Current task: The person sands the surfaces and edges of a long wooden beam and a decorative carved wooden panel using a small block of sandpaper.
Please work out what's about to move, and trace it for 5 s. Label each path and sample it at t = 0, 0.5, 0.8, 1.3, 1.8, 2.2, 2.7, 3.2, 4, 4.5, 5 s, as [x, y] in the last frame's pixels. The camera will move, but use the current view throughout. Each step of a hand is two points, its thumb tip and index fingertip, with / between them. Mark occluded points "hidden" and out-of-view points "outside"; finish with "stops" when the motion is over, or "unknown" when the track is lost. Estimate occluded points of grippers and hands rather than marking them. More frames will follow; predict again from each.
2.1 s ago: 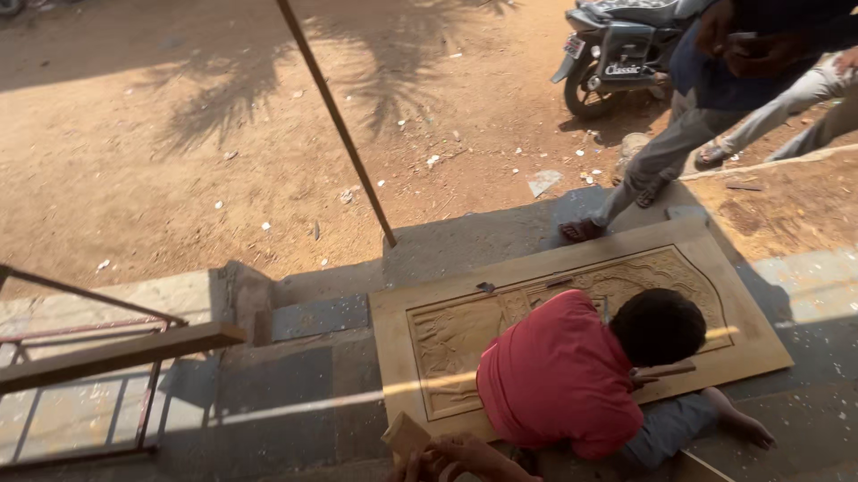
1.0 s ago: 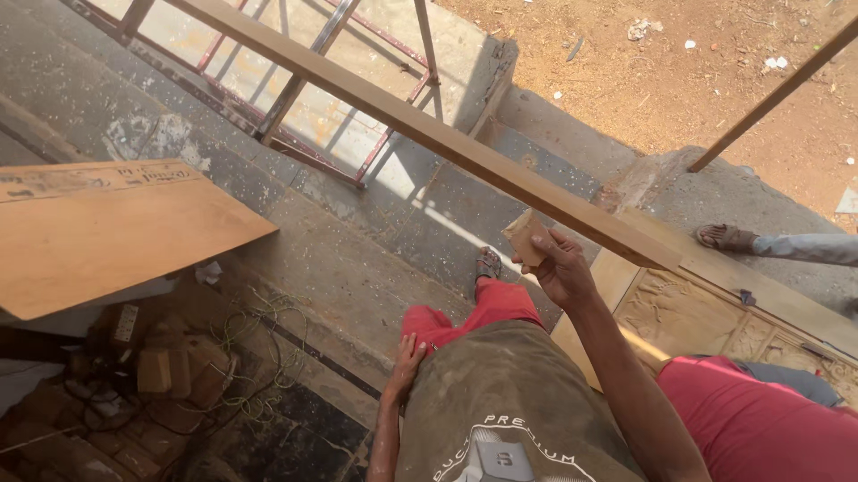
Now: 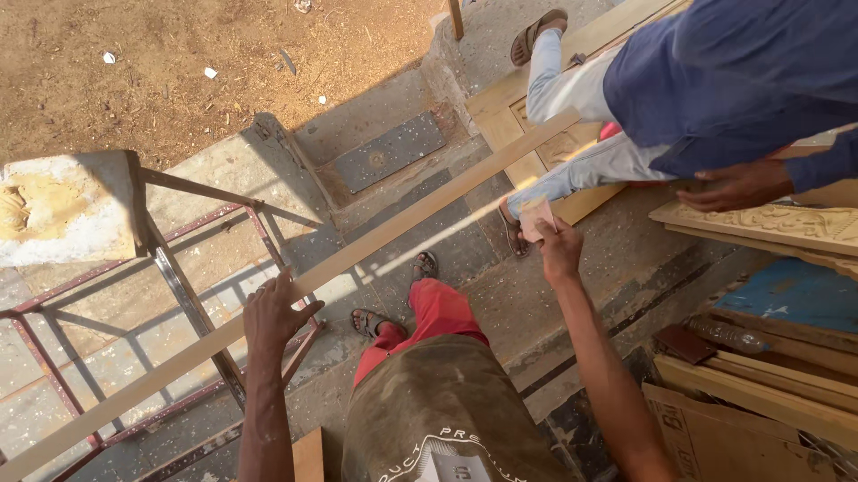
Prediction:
long carved wooden beam: [255, 317] [277, 324] [304, 314] [311, 322] [305, 325] [236, 348] [162, 387] stops
small flat sanding block: [536, 220] [546, 144] [533, 162] [567, 124] [559, 166] [475, 211] [354, 252] [63, 228] [56, 223] [98, 264] [181, 284]
left hand: [321, 303]/[286, 271] [306, 291]/[293, 280] [300, 291]/[291, 278] [309, 289]/[290, 275] [303, 289]/[291, 279] [302, 308]/[232, 297] [280, 404]/[241, 443] [106, 382]/[84, 442] [78, 252]/[81, 257] [59, 410]/[22, 428] outside
right hand: [539, 224]/[532, 216] [538, 163]/[545, 135] [529, 188]/[533, 151] [560, 139]/[561, 126] [554, 167]/[552, 162] [480, 208]/[471, 202] [354, 243]/[344, 242] [69, 231]/[54, 237] [61, 220]/[52, 228] [85, 253]/[89, 256] [170, 273]/[162, 276]

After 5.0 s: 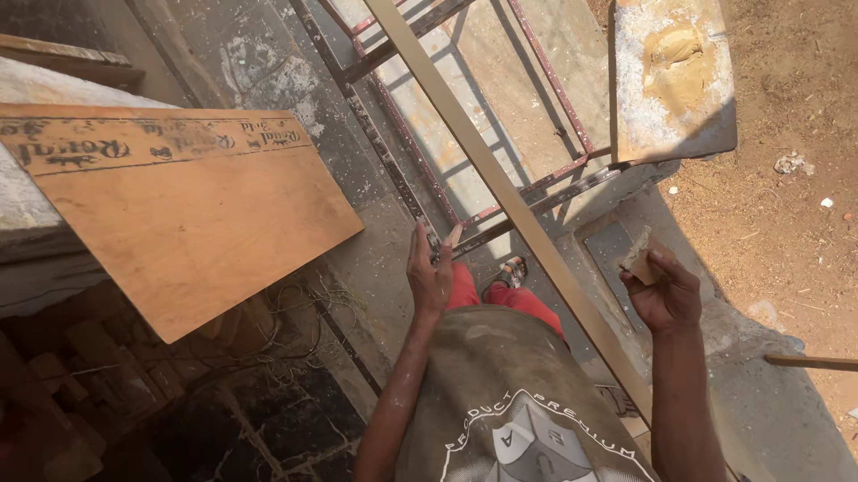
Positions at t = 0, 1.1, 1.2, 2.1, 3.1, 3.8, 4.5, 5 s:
long carved wooden beam: [469, 141] [387, 28] [389, 31] [393, 7] [389, 8] [401, 37] [406, 48] [411, 55]
small flat sanding block: [641, 258] [418, 79] [415, 79] [397, 48] [444, 106] [374, 110] [472, 177] [482, 165]
left hand: [446, 241]/[419, 222] outside/[374, 2] outside/[375, 2] outside outside stops
right hand: [657, 254]/[647, 239] [405, 92]/[420, 67] [405, 89]/[419, 66] [392, 63]/[407, 50] [433, 114]/[455, 107] [376, 109]/[385, 107] [460, 178]/[482, 175] [478, 168]/[493, 166]

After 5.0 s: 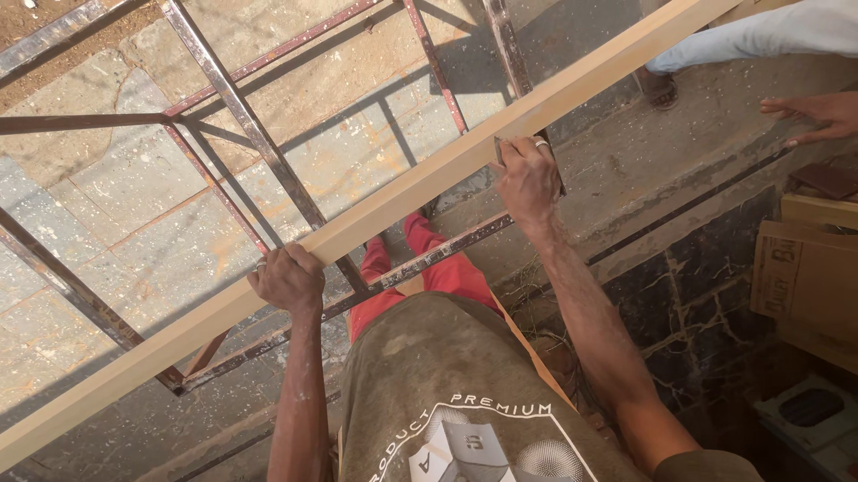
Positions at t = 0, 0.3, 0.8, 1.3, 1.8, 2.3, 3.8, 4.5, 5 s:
long carved wooden beam: [355, 224] [360, 225] [296, 272] [235, 297] [261, 284] [262, 292] [230, 295] [221, 309] [221, 314]
small flat sanding block: [500, 153] [504, 187] [442, 227] [323, 318] [294, 305] [285, 327] [274, 283] [184, 367] [186, 362]
left hand: [289, 247]/[297, 254] [288, 247]/[295, 257] [243, 298]/[240, 277] [102, 402]/[55, 399] [96, 399]/[62, 411] stops
right hand: [503, 158]/[503, 139] [500, 193]/[493, 176] [447, 222]/[436, 210] [325, 318]/[325, 299] [298, 308]/[290, 296] [289, 334]/[282, 323] [278, 295]/[274, 281] [203, 370]/[184, 355] [197, 367]/[174, 355]

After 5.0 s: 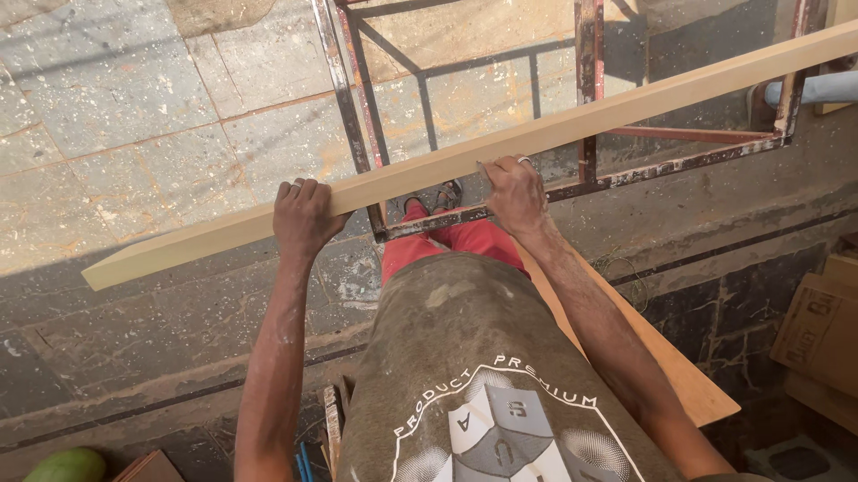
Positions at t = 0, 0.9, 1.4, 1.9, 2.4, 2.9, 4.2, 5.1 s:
long carved wooden beam: [536, 135] [497, 141] [484, 141] [478, 149] [467, 149] [468, 151] [474, 154] [432, 157]
small flat sanding block: [487, 174] [464, 206] [410, 190] [393, 200] [432, 175] [418, 205] [448, 165] [384, 216]
left hand: [347, 201]/[324, 200] [334, 222]/[309, 174] [299, 229]/[278, 206] [302, 227]/[284, 206] [300, 227]/[279, 208] [293, 227]/[278, 204] [298, 231]/[280, 201] [265, 246]/[245, 203]
right hand: [494, 183]/[479, 163] [463, 207]/[467, 186] [417, 200]/[410, 181] [397, 222]/[390, 195] [433, 190]/[436, 168] [413, 206]/[419, 196] [447, 171]/[455, 157] [384, 220]/[387, 208]

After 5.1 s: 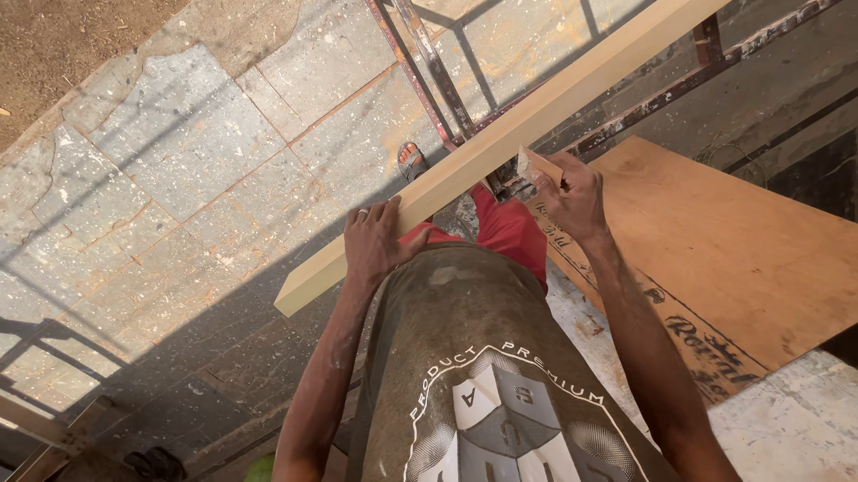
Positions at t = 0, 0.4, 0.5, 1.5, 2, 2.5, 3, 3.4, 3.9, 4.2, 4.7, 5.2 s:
long carved wooden beam: [570, 91] [556, 110] [550, 117] [525, 127] [531, 128] [526, 129] [522, 131] [515, 134] [523, 130] [645, 80] [538, 135] [512, 162]
small flat sanding block: [538, 167] [481, 197] [488, 207] [466, 206] [492, 177] [441, 214] [447, 201] [414, 227] [409, 227] [463, 232] [524, 276] [446, 256]
left hand: [424, 233]/[394, 199] [361, 260]/[339, 251] [360, 265]/[339, 258] [360, 259]/[337, 253] [362, 262]/[340, 256] [361, 263]/[340, 257] [362, 261]/[340, 257] [361, 263]/[340, 257] [361, 260]/[341, 257] [401, 254]/[372, 234] [421, 307]/[417, 284] [308, 318]/[259, 301]
right hand: [538, 171]/[537, 159] [488, 211]/[486, 184] [497, 217]/[495, 194] [481, 210]/[466, 193] [494, 188]/[486, 169] [452, 226]/[437, 207] [452, 214]/[444, 196] [430, 235]/[410, 217] [423, 232]/[411, 216] [456, 236]/[454, 230] [534, 277]/[530, 268] [448, 260]/[446, 251]

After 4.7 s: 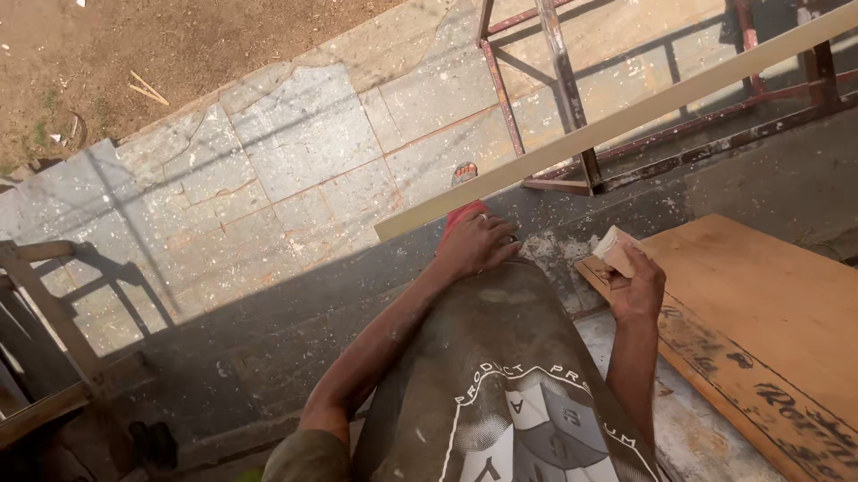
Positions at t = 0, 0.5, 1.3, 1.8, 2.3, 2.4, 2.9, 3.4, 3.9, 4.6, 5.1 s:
long carved wooden beam: [657, 106] [635, 112] [723, 76] [717, 79] [717, 79] [703, 85] [649, 108] [658, 106] [721, 72] [751, 42] [758, 19]
small flat sanding block: [618, 250] [548, 207] [631, 248] [752, 269] [706, 205] [657, 187] [560, 144] [555, 145] [621, 189] [681, 237] [651, 261]
left hand: [515, 249]/[514, 228] [402, 245]/[369, 213] [514, 205]/[493, 150] [700, 186]/[720, 129] [530, 202]/[482, 152] [492, 210]/[451, 163] [464, 205]/[451, 191] [462, 208]/[450, 183] [485, 202]/[459, 179] [466, 164]/[437, 162] [453, 143]/[463, 138]
right hand: [630, 249]/[625, 244] [550, 209]/[547, 203] [636, 251]/[636, 244] [762, 270]/[757, 263] [712, 207]/[706, 198] [661, 194]/[659, 179] [564, 162]/[558, 142] [564, 154]/[559, 134] [622, 184]/[616, 184] [696, 236]/[683, 226] [666, 269]/[660, 262]

